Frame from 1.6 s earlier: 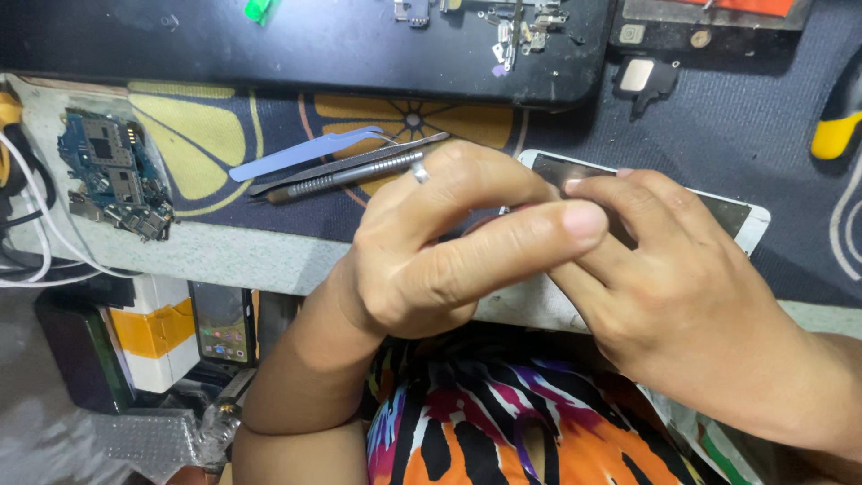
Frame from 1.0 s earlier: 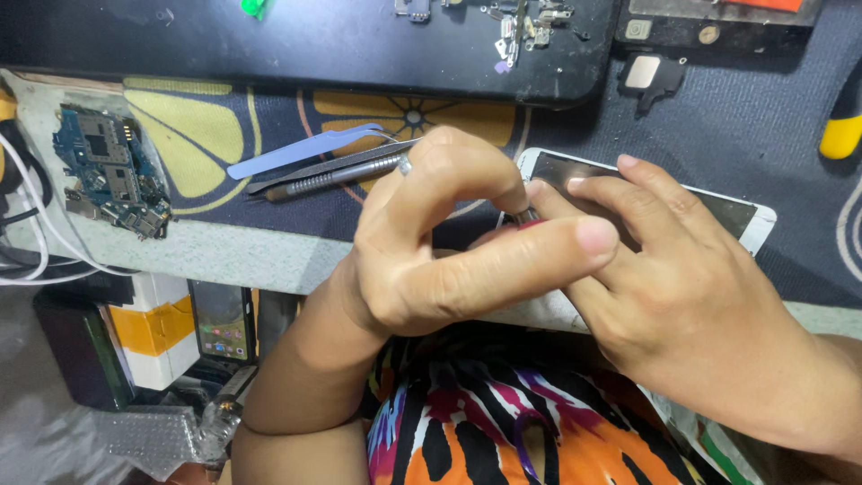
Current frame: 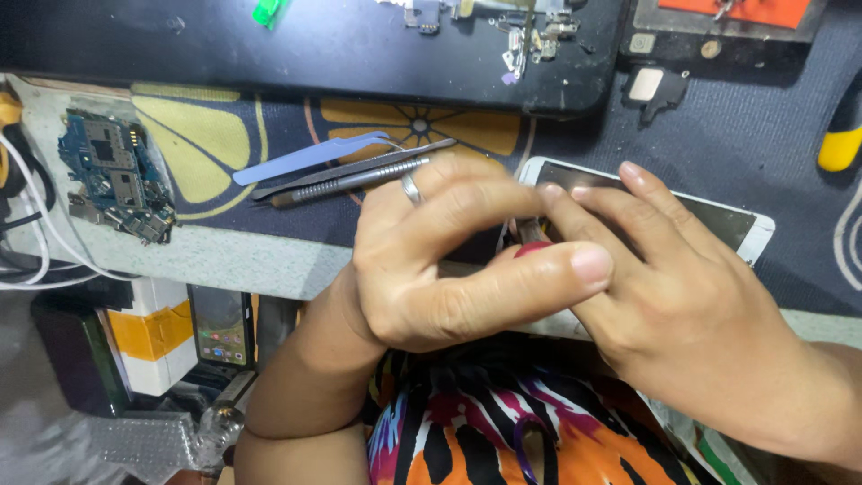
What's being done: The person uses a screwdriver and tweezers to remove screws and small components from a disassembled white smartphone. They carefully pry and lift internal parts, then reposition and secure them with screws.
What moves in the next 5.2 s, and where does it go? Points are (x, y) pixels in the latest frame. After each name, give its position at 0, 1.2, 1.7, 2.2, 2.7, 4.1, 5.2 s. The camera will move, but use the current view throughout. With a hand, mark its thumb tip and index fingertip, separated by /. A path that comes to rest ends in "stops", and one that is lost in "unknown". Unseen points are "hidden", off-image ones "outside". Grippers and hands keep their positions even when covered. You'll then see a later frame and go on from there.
silver precision screwdriver with red cap: (529, 236) hidden (353, 217) (424, 204) (448, 163) (508, 237) (525, 259)
white smartphone screen assembly: (637, 230) (637, 231) (629, 241) (631, 245) (629, 256) (651, 257) (651, 257)
left hand: (554, 252)/(605, 257) (511, 243)/(557, 222) (402, 202)/(223, 201) (446, 205)/(297, 194) (452, 166)/(349, 163) (503, 257)/(400, 241) (502, 289)/(422, 268)
right hand: (583, 292)/(558, 223) (579, 284)/(541, 225) (583, 280)/(529, 213) (590, 283)/(529, 224) (584, 287)/(526, 232) (659, 181)/(629, 163) (662, 179)/(630, 167)

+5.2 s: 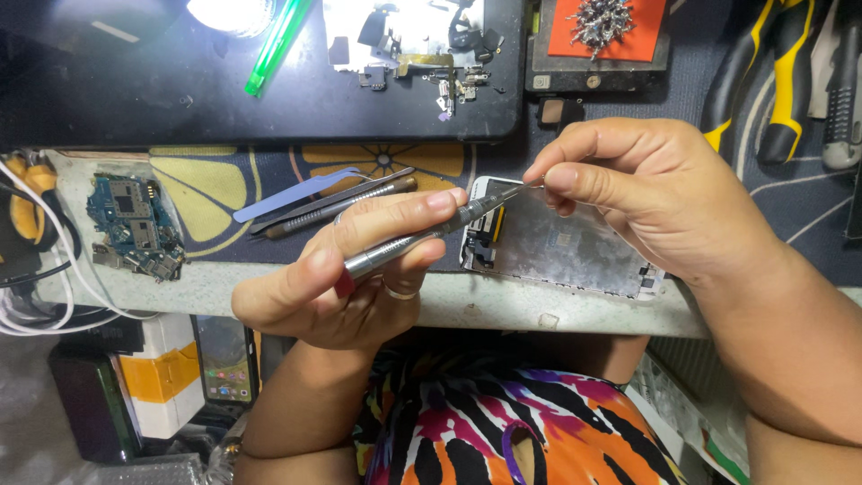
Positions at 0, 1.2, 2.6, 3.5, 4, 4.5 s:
silver precision screwdriver with red cap: (424, 234) (429, 238) (412, 246) (439, 231) (446, 235) (457, 222)
left hand: (421, 265)/(334, 239) (355, 268)/(418, 218) (457, 259)/(421, 251) (473, 255)/(465, 225) (474, 252)/(476, 228) (488, 231)/(489, 209)
right hand: (562, 176)/(538, 171) (567, 173)/(543, 167) (571, 333)/(486, 244) (551, 287)/(495, 239) (552, 289)/(499, 242) (555, 302)/(516, 267)

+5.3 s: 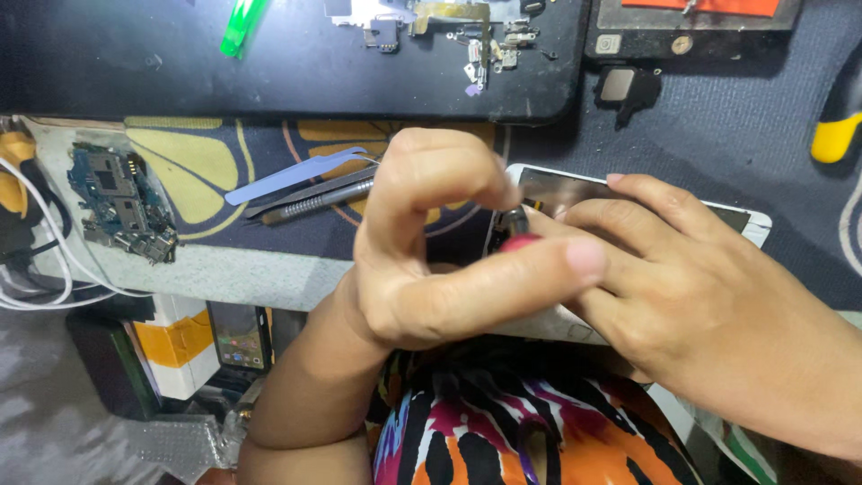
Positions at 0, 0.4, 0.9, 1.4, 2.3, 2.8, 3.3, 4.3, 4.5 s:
silver precision screwdriver with red cap: (517, 229) (520, 233) (524, 245) (369, 251) (365, 211) (373, 226) (418, 337) (402, 357) (413, 347)
white smartphone screen assembly: (626, 240) (629, 239) (629, 238) (627, 246) (605, 255) (617, 271) stops
left hand: (557, 262)/(582, 241) (579, 284)/(593, 243) (569, 279)/(605, 253) (433, 246)/(292, 278) (402, 193)/(312, 179) (412, 221)/(288, 214) (377, 380)/(443, 300) (451, 356)/(348, 386) (453, 354)/(348, 381)
right hand: (607, 321)/(563, 274) (599, 314)/(562, 274) (599, 321)/(567, 274) (649, 376)/(524, 240) (571, 308)/(513, 242) (548, 307)/(533, 249) (562, 227)/(560, 198) (576, 229)/(560, 216) (586, 228)/(565, 217)

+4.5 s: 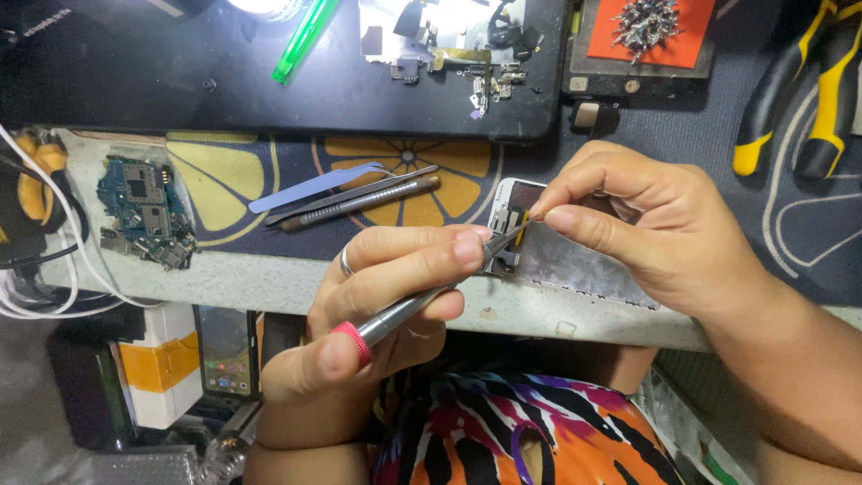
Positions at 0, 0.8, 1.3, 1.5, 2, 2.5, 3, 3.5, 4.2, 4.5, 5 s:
silver precision screwdriver with red cap: (431, 291) (434, 292) (434, 292) (435, 294) (436, 294) (437, 293) (389, 299) (401, 296) (437, 269) stops
left hand: (460, 306)/(385, 306) (468, 308)/(382, 311) (466, 309)/(398, 306) (454, 311)/(439, 285) (463, 316)/(410, 316) (465, 314)/(399, 317) (433, 303)/(355, 299) (448, 286)/(384, 308) (473, 258)/(453, 267) (472, 258)/(457, 264) (476, 258)/(462, 262)
right hand: (560, 221)/(543, 214) (561, 226)/(540, 221) (561, 227)/(539, 221) (560, 225)/(542, 221) (561, 225)/(545, 221) (561, 224)/(543, 220) (545, 252)/(532, 226) (521, 332)/(477, 247) (530, 328)/(484, 257) stops

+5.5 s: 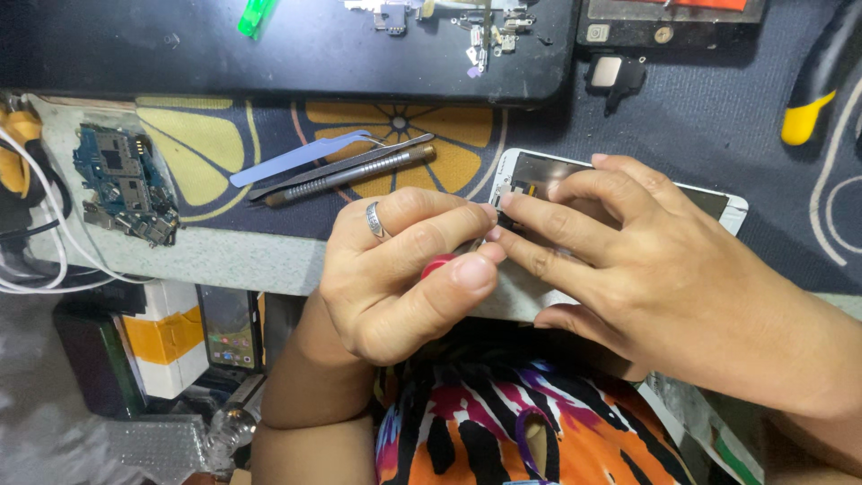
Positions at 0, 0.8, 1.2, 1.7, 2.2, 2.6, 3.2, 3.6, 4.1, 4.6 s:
silver precision screwdriver with red cap: (455, 257) (487, 233) (502, 239) (505, 240) (515, 252) (510, 254) (497, 246) stops
left hand: (499, 255)/(497, 248) (522, 258)/(537, 233) (550, 270)/(563, 254) (551, 274)/(578, 264) (560, 312)/(578, 276) (552, 315)/(569, 284) (551, 287)/(565, 265) (536, 276)/(557, 258) (545, 291)/(559, 256) (520, 277)/(549, 258)
right hand: (550, 318)/(510, 235) (555, 318)/(533, 243) (554, 316)/(532, 247) (553, 319)/(538, 252) (555, 318)/(547, 261) (551, 318)/(542, 262) (539, 325)/(531, 253) (544, 324)/(531, 247) (534, 322)/(527, 246) (537, 325)/(519, 248)

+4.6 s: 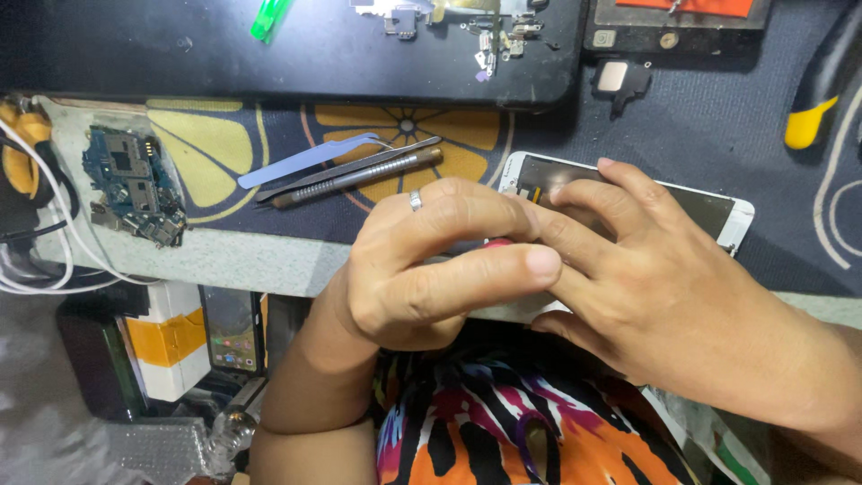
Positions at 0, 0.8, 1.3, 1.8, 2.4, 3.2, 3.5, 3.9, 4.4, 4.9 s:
silver precision screwdriver with red cap: (497, 242) (464, 249) (428, 243) (447, 276) (448, 281) (418, 264) (417, 264) (358, 238) (501, 270) (506, 291)
left hand: (523, 274)/(552, 254) (482, 263)/(494, 255) (452, 251)/(366, 233) (482, 279)/(371, 283) (484, 279)/(365, 285) (450, 257)/(320, 290) (452, 257)/(328, 290) (412, 225)/(355, 175) (491, 271)/(520, 226) (500, 259)/(532, 228)
right hand: (539, 325)/(523, 248) (540, 314)/(513, 226) (543, 287)/(535, 225) (543, 248)/(547, 216) (552, 258)/(556, 241) (582, 113)/(608, 119) (580, 99)/(599, 100) (776, 215)/(808, 208) (660, 295)/(746, 204) (662, 298)/(739, 211)

